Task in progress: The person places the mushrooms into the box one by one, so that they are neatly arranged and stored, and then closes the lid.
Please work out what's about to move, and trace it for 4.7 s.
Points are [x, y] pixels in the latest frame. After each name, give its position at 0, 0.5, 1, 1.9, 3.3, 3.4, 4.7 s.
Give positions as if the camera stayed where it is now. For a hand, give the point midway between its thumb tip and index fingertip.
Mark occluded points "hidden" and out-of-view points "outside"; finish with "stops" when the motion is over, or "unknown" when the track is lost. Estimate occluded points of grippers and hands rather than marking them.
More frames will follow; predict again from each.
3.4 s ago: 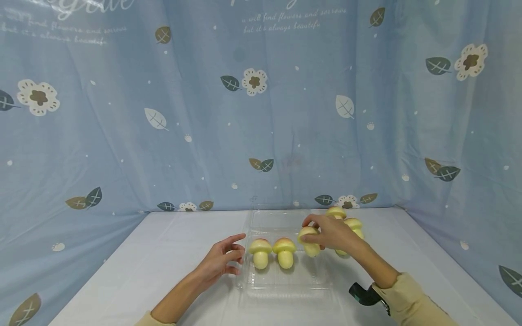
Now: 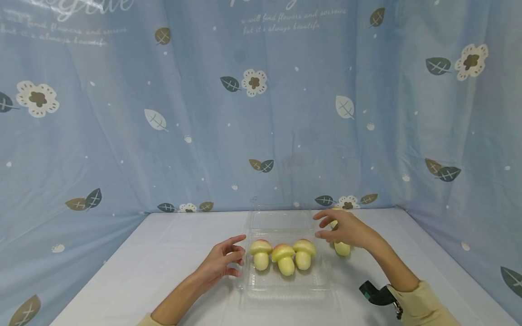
right hand: [314, 230] [330, 217] [335, 222] [338, 231] [332, 237] stops

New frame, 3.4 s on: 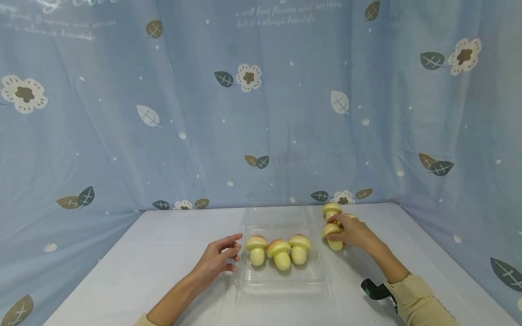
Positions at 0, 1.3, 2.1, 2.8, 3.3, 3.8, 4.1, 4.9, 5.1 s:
yellow toy mushroom: [334, 236] [333, 237] [334, 233] [333, 228] [327, 228] [311, 227] [300, 229] [276, 236] [272, 239]
right hand: [327, 232] [327, 233] [327, 228] [326, 223] [321, 222] [304, 224] [295, 224] [266, 233] [261, 236]

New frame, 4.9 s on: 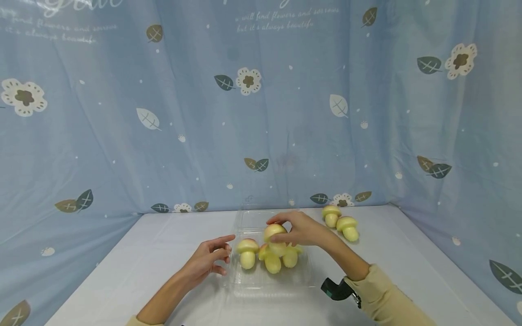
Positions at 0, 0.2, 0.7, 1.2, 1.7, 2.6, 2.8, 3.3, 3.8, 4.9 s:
yellow toy mushroom: [277, 239] [272, 242] [255, 255] [245, 266] [243, 269] [247, 276] stops
right hand: [266, 235] [261, 239] [245, 253] [235, 262] [237, 267] [246, 258] [251, 250] [277, 233] [296, 226] [317, 215]

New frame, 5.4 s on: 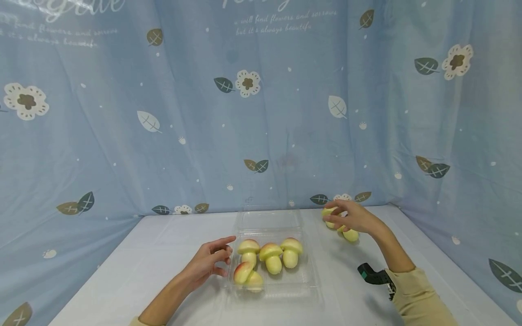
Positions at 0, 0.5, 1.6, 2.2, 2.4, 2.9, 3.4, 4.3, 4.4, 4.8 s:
yellow toy mushroom: [348, 232] [348, 232] [348, 232] [345, 229] [345, 229] [346, 230] [346, 229] [345, 224] [343, 224] [341, 222]
right hand: [324, 215] [337, 214] [346, 224] [342, 225] [342, 225] [342, 225] [343, 224] [340, 219] [339, 219] [336, 217]

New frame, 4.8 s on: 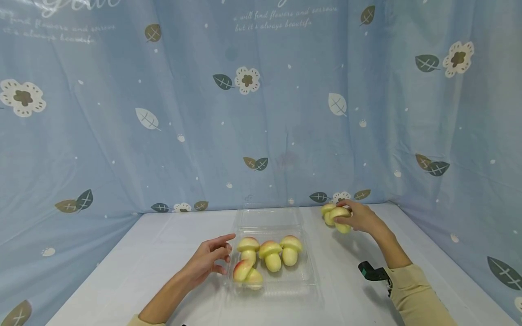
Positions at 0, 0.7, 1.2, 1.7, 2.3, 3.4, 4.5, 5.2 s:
yellow toy mushroom: [341, 220] [333, 217] [327, 219] [319, 221] [310, 226] [291, 242] [274, 262] [271, 267]
right hand: [335, 215] [327, 214] [320, 215] [312, 218] [303, 223] [283, 239] [266, 260] [264, 265]

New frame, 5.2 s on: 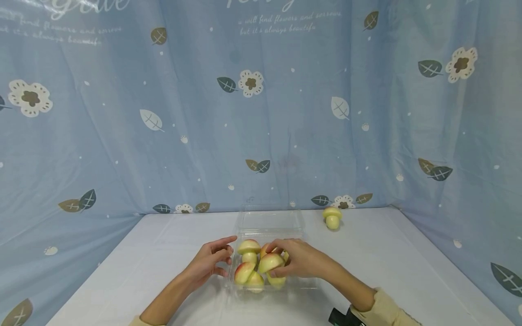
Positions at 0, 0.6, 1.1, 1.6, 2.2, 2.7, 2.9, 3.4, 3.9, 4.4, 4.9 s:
right hand: [266, 267] [270, 270] [274, 259] [280, 241] [297, 223] [309, 213] [314, 211] [325, 211] [331, 212] stops

